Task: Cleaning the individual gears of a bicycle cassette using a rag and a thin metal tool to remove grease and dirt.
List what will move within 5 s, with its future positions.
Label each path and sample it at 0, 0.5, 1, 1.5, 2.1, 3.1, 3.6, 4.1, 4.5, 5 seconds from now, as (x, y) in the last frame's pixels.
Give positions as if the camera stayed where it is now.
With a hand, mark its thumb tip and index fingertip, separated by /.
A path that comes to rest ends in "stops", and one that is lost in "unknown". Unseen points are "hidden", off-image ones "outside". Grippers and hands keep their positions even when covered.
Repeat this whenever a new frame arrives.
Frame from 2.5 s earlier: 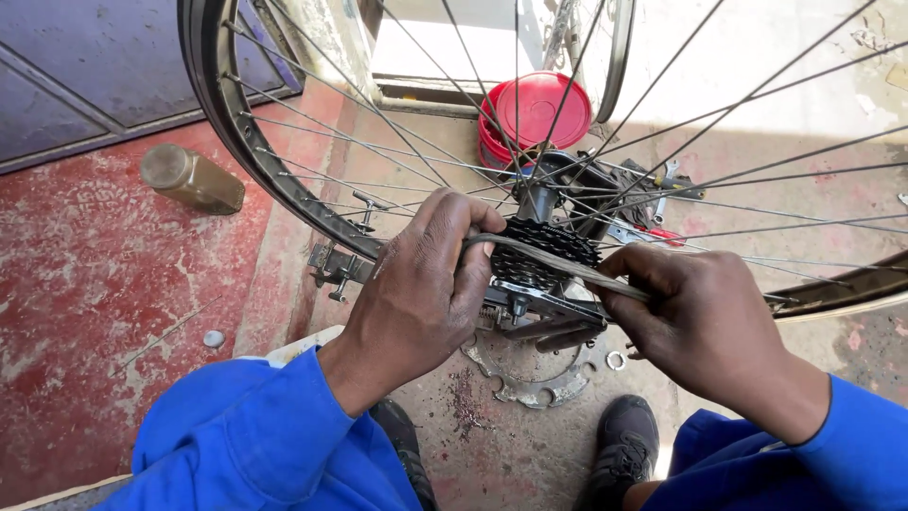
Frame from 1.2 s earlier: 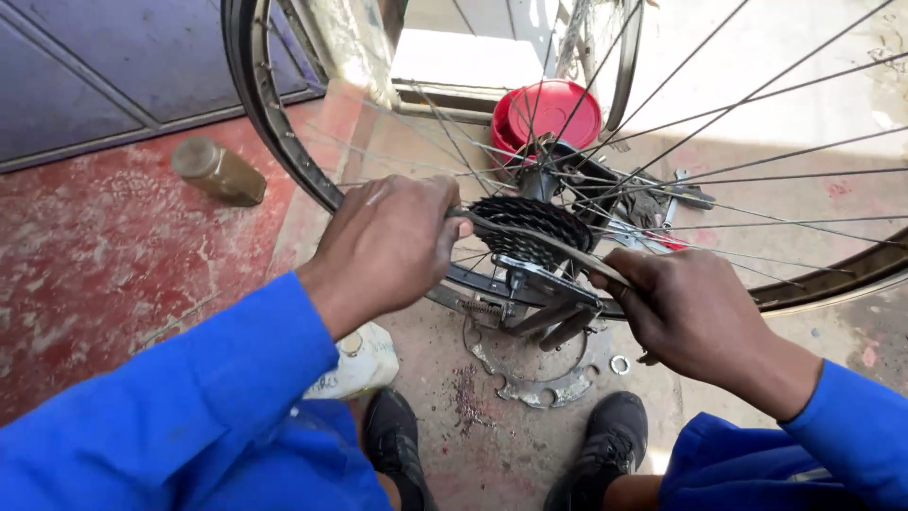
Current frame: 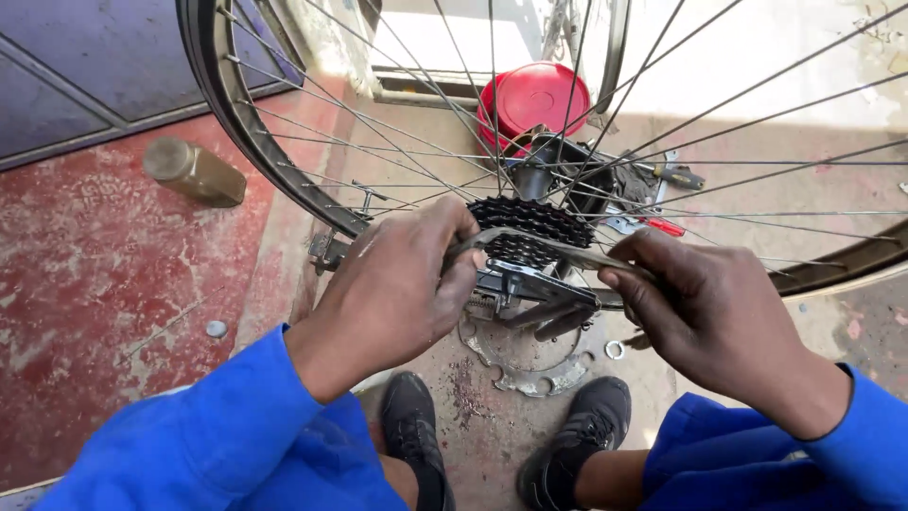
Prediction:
twisted gray rag strip: (546, 244) (548, 253) (543, 251) (529, 253) (531, 251) (520, 249) (512, 244) (492, 237) (509, 238) (495, 228)
spoked bicycle wheel with black cassette: (528, 227) (543, 239) (540, 243) stops
left hand: (464, 260)/(458, 250) (472, 247)/(475, 237) (492, 251)/(475, 247) (454, 216)/(438, 220) (456, 226)/(429, 221) (447, 214)/(419, 211) (426, 196)/(398, 205) (409, 191)/(385, 198) (422, 182)/(403, 195) (399, 184)/(391, 183)
right hand: (613, 286)/(615, 283) (615, 296)/(617, 291) (584, 290)/(597, 299) (599, 283)/(613, 297) (623, 277)/(651, 310) (605, 293)/(613, 289) (617, 302)/(611, 293) (609, 292)/(615, 297) (616, 286)/(633, 305) (616, 289)/(629, 304)

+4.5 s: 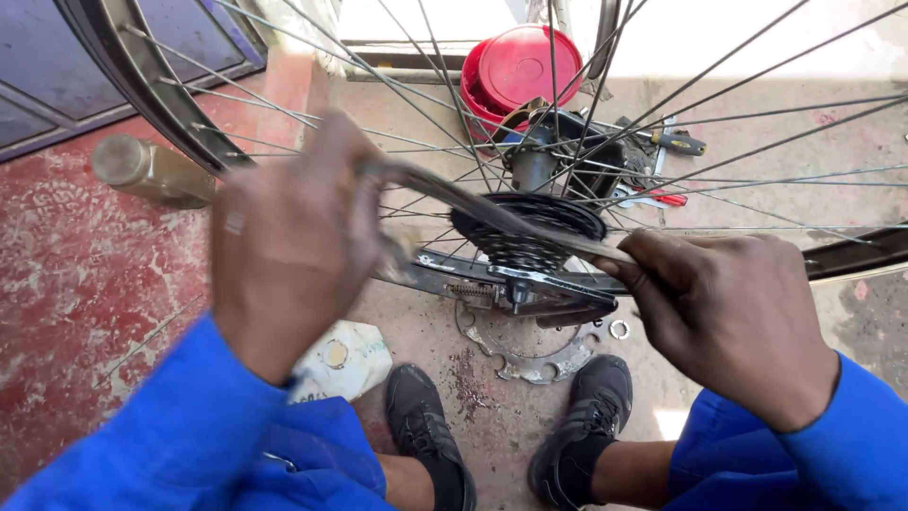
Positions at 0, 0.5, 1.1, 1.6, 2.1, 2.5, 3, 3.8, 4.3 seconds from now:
twisted gray rag strip: (494, 216) (477, 205) (484, 221) (496, 218) (498, 224) (491, 229) (497, 219) stops
left hand: (386, 157)/(364, 174) (359, 162)/(347, 161) (392, 176)/(358, 193) (401, 174)/(363, 196) (411, 194)/(375, 208) (401, 192)/(366, 205) (404, 179)/(369, 198) (392, 160)/(355, 184) (396, 173)/(355, 190)
right hand: (619, 261)/(639, 280) (620, 263)/(636, 280) (600, 273)/(621, 285) (589, 267)/(633, 305) (606, 270)/(625, 278) (603, 282)/(630, 299) (606, 269)/(639, 308) (614, 261)/(642, 299) (617, 272)/(644, 296)

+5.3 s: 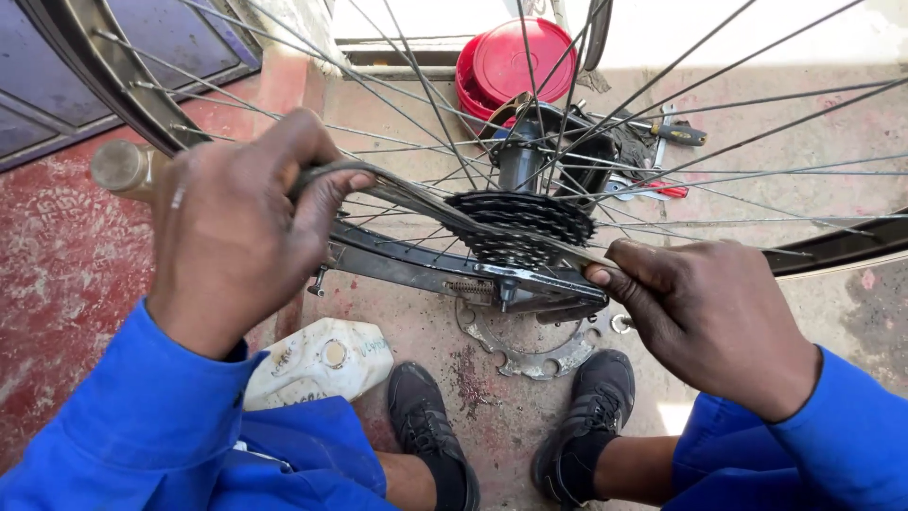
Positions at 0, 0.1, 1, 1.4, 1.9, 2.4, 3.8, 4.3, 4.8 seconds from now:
twisted gray rag strip: (468, 223) (470, 222) (469, 199) (470, 205) (482, 213) (494, 249) (532, 283) (517, 340) (566, 355)
left hand: (357, 173)/(325, 185) (358, 172)/(321, 186) (336, 124)/(305, 158) (357, 148)/(324, 174) (367, 183)/(343, 188) (364, 218)/(389, 189) (416, 265)/(393, 296) (516, 372)/(513, 372) (516, 365)/(508, 347)
right hand: (600, 273)/(627, 293) (594, 273)/(631, 305) (605, 268)/(638, 300) (609, 265)/(636, 295) (617, 286)/(626, 284) (638, 285)/(622, 293) (636, 322)/(683, 341) (570, 395)/(551, 331) (606, 405)/(668, 390)

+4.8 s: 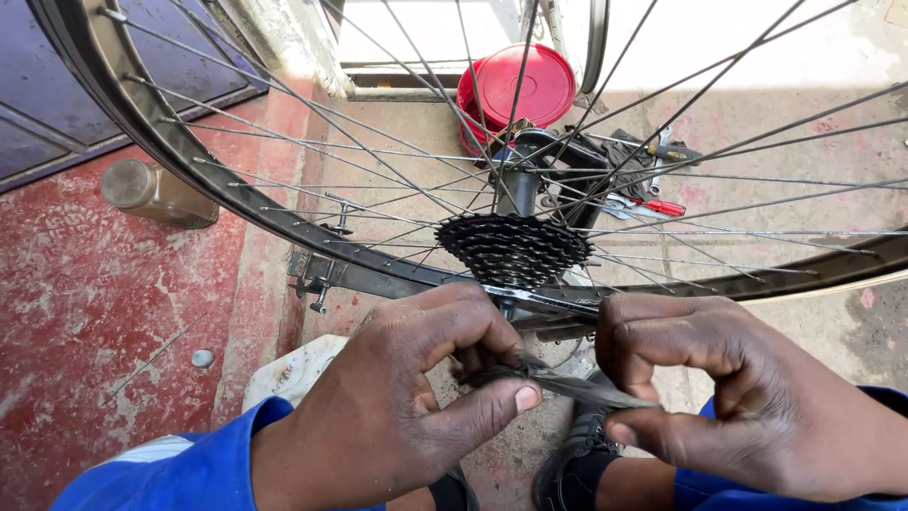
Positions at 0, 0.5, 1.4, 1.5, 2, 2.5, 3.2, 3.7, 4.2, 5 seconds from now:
twisted gray rag strip: (567, 386) (587, 330) (577, 396) (562, 389) (564, 384) (562, 399) (549, 376) (533, 384) (521, 347) (538, 259)
left hand: (519, 398)/(510, 379) (499, 357)/(503, 382) (499, 363)/(524, 367) (507, 375)/(526, 375) (518, 421)/(497, 416) (519, 411)/(516, 404) (503, 388)/(494, 380) (490, 368)/(464, 428) (465, 384)/(461, 365) (459, 255)/(449, 248)
right hand: (609, 436)/(671, 421) (663, 334)/(704, 326) (640, 388)/(594, 368) (609, 398)/(589, 404) (636, 392)/(661, 381) (599, 411)/(578, 412) (616, 390)/(600, 389) (627, 389)/(581, 377) (637, 357)/(594, 333) (644, 285)/(617, 252)

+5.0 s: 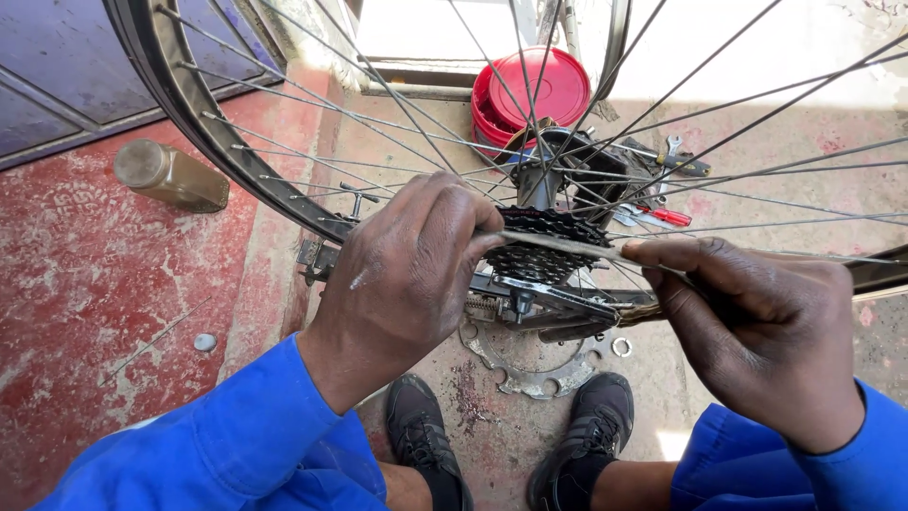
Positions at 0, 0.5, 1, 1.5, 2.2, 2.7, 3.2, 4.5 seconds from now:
left hand: (489, 238)/(484, 228) (488, 254)/(487, 227) (480, 233)/(473, 232) (505, 235)/(498, 230) (477, 219)/(465, 219) (481, 225)/(472, 224) (462, 197)/(453, 205) (485, 219)/(478, 219)
right hand: (663, 281)/(640, 246) (666, 279)/(645, 259) (659, 283)/(637, 259) (646, 291)/(632, 277) (659, 279)/(645, 268) (654, 283)/(643, 273) (645, 288)/(633, 269) (639, 282)/(619, 271)

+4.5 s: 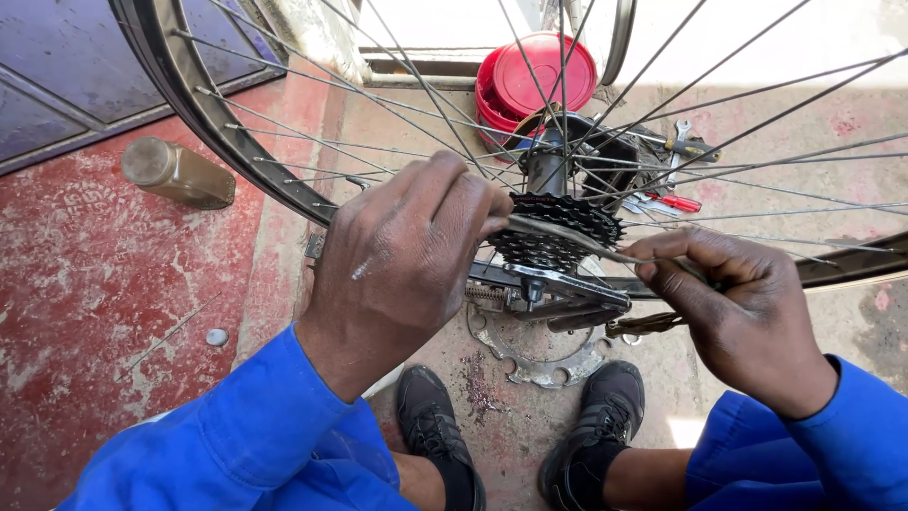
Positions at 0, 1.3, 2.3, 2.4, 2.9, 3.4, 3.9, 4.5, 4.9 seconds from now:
twisted gray rag strip: (570, 237) (537, 232) (547, 242) (535, 232) (531, 228) (531, 225) (530, 231) (516, 231) (535, 242)
left hand: (495, 209)/(489, 208) (437, 171)/(416, 183) (458, 209)/(446, 213) (435, 170)/(420, 182) (423, 159)/(406, 165) (422, 163)/(414, 167) (432, 165)/(418, 172) (403, 170)/(392, 174) (438, 182)/(430, 190)
right hand: (651, 273)/(630, 262) (637, 290)/(631, 281) (627, 280)/(632, 300) (627, 280)/(627, 295) (623, 281)/(633, 303) (625, 276)/(640, 316) (628, 278)/(641, 302) (623, 283)/(640, 317) (627, 277)/(641, 295)

